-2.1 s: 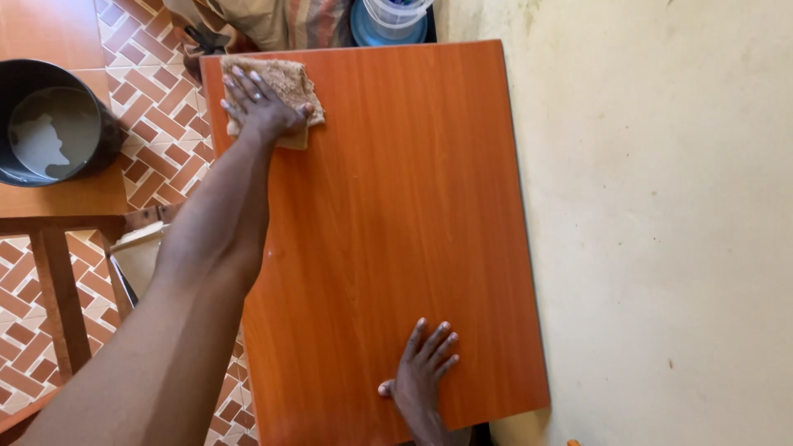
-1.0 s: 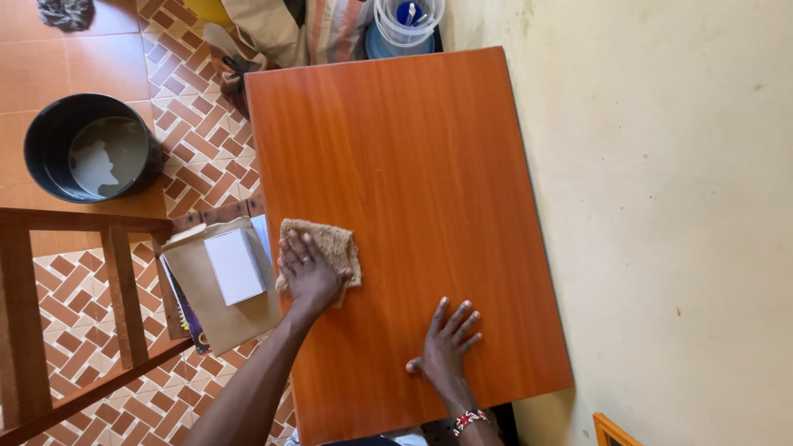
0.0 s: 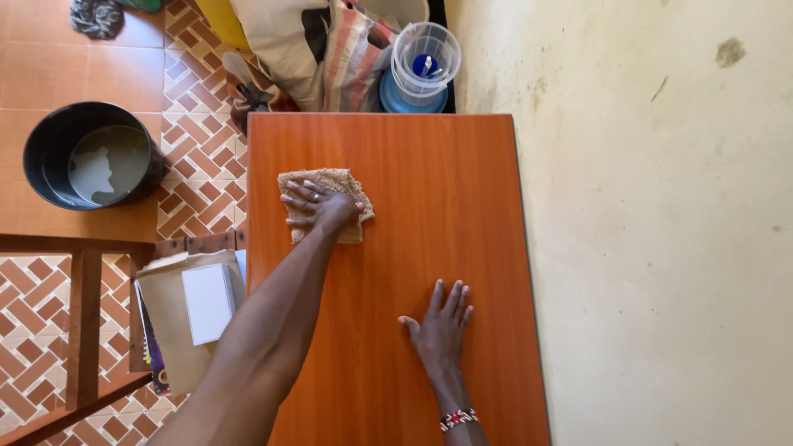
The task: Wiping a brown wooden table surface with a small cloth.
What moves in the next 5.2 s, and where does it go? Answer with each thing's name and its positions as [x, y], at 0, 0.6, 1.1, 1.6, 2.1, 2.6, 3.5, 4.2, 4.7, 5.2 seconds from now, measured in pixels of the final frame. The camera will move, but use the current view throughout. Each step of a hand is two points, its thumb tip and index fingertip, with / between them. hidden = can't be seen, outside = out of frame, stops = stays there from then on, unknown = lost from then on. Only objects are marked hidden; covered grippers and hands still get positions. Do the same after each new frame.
small beige cloth: [325, 206] [332, 176] [361, 348] [312, 274] [339, 152] [355, 264] [291, 136] [355, 264] [306, 333] [315, 184]
left hand: [364, 204]/[300, 180] [369, 184]/[314, 150] [369, 383]/[369, 331] [345, 280]/[299, 254] [371, 158]/[334, 129] [382, 285]/[357, 247] [316, 143]/[280, 117] [381, 286]/[366, 246] [337, 338]/[305, 308] [339, 182]/[301, 158]
right hand: [404, 317]/[446, 282] [415, 301]/[443, 280] [426, 295]/[446, 275] stops

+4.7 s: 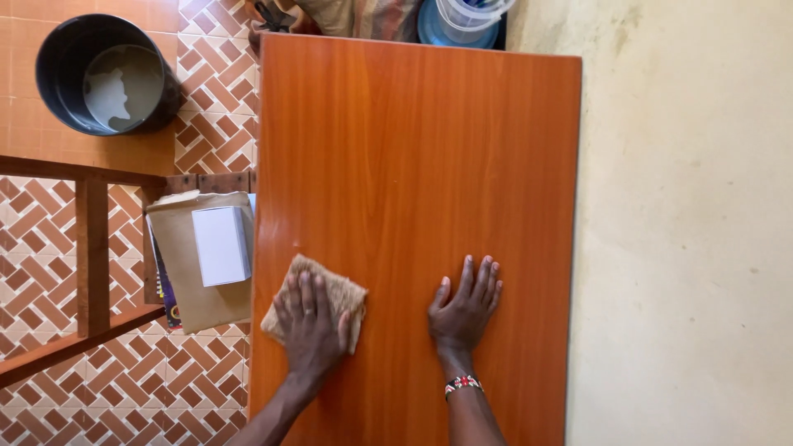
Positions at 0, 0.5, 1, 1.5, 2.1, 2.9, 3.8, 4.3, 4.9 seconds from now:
small beige cloth: [315, 306] [332, 138] [324, 78] [320, 193] [303, 82] [377, 380] [334, 405] [318, 259] [312, 345]
left hand: [348, 313]/[314, 280] [361, 137]/[317, 105] [360, 86]/[335, 39] [359, 202]/[318, 162] [340, 84]/[302, 51] [365, 396]/[352, 351] [310, 369]/[303, 332] [307, 361]/[281, 326] [280, 358]/[268, 331]
right hand: [449, 281]/[474, 259] [453, 284]/[478, 262] [449, 287]/[475, 265] [451, 287]/[477, 263] [454, 287]/[480, 263] [454, 292]/[481, 271] outside/[324, 393] [292, 297]/[307, 246] [295, 397]/[291, 350]

